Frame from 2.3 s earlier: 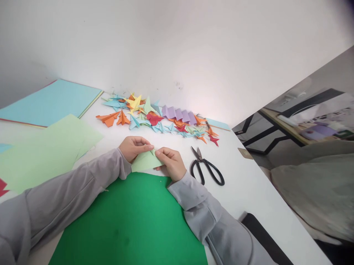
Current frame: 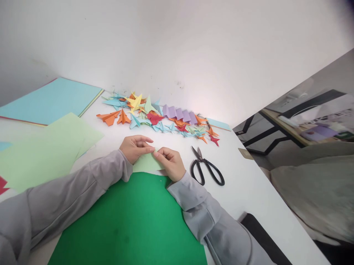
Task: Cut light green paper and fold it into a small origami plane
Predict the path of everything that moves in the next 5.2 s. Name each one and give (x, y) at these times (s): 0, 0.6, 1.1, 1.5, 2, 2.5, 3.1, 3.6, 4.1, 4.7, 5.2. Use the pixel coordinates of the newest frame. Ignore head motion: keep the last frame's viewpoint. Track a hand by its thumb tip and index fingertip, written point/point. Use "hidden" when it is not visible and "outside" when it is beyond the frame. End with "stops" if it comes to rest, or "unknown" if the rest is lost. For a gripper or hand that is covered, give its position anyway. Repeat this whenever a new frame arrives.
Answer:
light green folded origami paper: (148, 163) (150, 164) (149, 167) (149, 165) (148, 164) (148, 163) (150, 157) (154, 161) (154, 162) (157, 156) (158, 141)
left hand: (157, 150)/(153, 143) (158, 149)/(154, 143) (158, 154)/(156, 145) (157, 152)/(154, 144) (157, 151)/(153, 143) (156, 149)/(153, 142) (154, 142)/(148, 137) (156, 150)/(153, 145) (157, 153)/(152, 147) (156, 148)/(151, 144) (155, 146)/(146, 141)
right hand: (153, 152)/(158, 160) (156, 150)/(161, 162) (153, 153)/(166, 164) (150, 156)/(160, 162) (149, 157)/(161, 164) (148, 160)/(160, 164) (157, 148)/(162, 160) (160, 147)/(159, 154) (159, 148)/(158, 152) (160, 148)/(162, 150) (156, 152)/(160, 148)

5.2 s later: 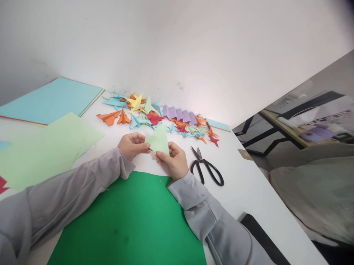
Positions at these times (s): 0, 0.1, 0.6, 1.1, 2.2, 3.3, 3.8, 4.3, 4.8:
left hand: (155, 146)/(146, 141) (156, 151)/(148, 144) (159, 149)/(156, 148) (159, 152)/(155, 152) (157, 150)/(148, 150) (160, 157)/(155, 152) (161, 158)/(155, 153) (160, 146)/(153, 153) (162, 154)/(151, 157)

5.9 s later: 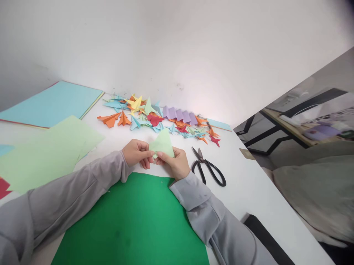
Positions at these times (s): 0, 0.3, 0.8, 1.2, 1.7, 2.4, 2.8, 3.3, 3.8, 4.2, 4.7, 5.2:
light green folded origami paper: (162, 145) (162, 146) (163, 145) (163, 144) (164, 144) (162, 145) (162, 145) (163, 148) (163, 150) (162, 152) stops
left hand: (161, 155)/(150, 158) (162, 156)/(150, 160) (163, 153)/(151, 158) (163, 153)/(154, 157) (162, 151)/(155, 157) (162, 154)/(152, 157) (162, 155)/(152, 158) (163, 155)/(151, 158) (162, 153)/(150, 158) (159, 146)/(150, 156) (161, 149)/(151, 159) (163, 157)/(152, 159)
right hand: (158, 151)/(157, 155) (156, 152)/(155, 161) (160, 149)/(155, 160) (160, 151)/(156, 160) (158, 152)/(156, 161) (157, 153)/(154, 161) (157, 152)/(155, 161) (154, 154)/(155, 161) (157, 154)/(155, 160) (157, 154)/(156, 159) (155, 157)/(153, 160) (155, 158)/(153, 159)

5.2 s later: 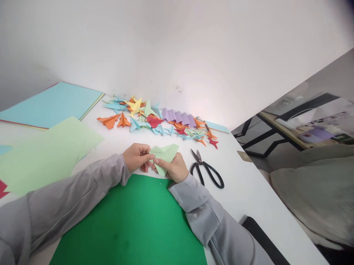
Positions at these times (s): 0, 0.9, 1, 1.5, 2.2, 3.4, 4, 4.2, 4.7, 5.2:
light green folded origami paper: (164, 155) (164, 154) (164, 154) (164, 154) (156, 157) (153, 158) (150, 166) (150, 167) (149, 166) (152, 163)
left hand: (162, 159)/(151, 161) (161, 156)/(150, 161) (162, 157)/(150, 161) (162, 156)/(150, 158) (157, 154)/(152, 151) (156, 153)/(151, 146) (158, 157)/(152, 154) (159, 157)/(152, 154) (160, 153)/(152, 154) (158, 153)/(151, 153)
right hand: (154, 160)/(153, 161) (156, 158)/(155, 160) (156, 158)/(155, 160) (155, 157)/(156, 164) (173, 152)/(167, 141) (156, 153)/(163, 157) (153, 157)/(157, 163) (153, 157)/(157, 163) (155, 154)/(156, 162) (158, 152)/(159, 158)

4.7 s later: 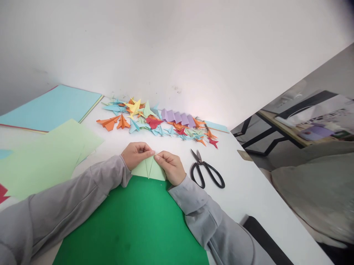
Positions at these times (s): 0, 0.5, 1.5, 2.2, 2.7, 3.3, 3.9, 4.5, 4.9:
light green folded origami paper: (149, 168) (152, 165) (150, 165) (151, 159) (152, 159) (153, 163) (154, 155) (151, 158) (151, 162)
left hand: (159, 155)/(152, 155) (158, 154)/(150, 154) (158, 160)/(154, 158) (156, 146)/(153, 153) (157, 150)/(151, 158) (159, 155)/(151, 157) (158, 157)/(150, 159) (155, 149)/(147, 157) (157, 150)/(147, 159)
right hand: (154, 155)/(156, 163) (157, 153)/(159, 159) (146, 169)/(151, 164) (145, 167)/(150, 163) (146, 165)/(151, 165) (156, 153)/(162, 163) (147, 160)/(148, 159) (145, 163)/(149, 161) (155, 150)/(157, 162)

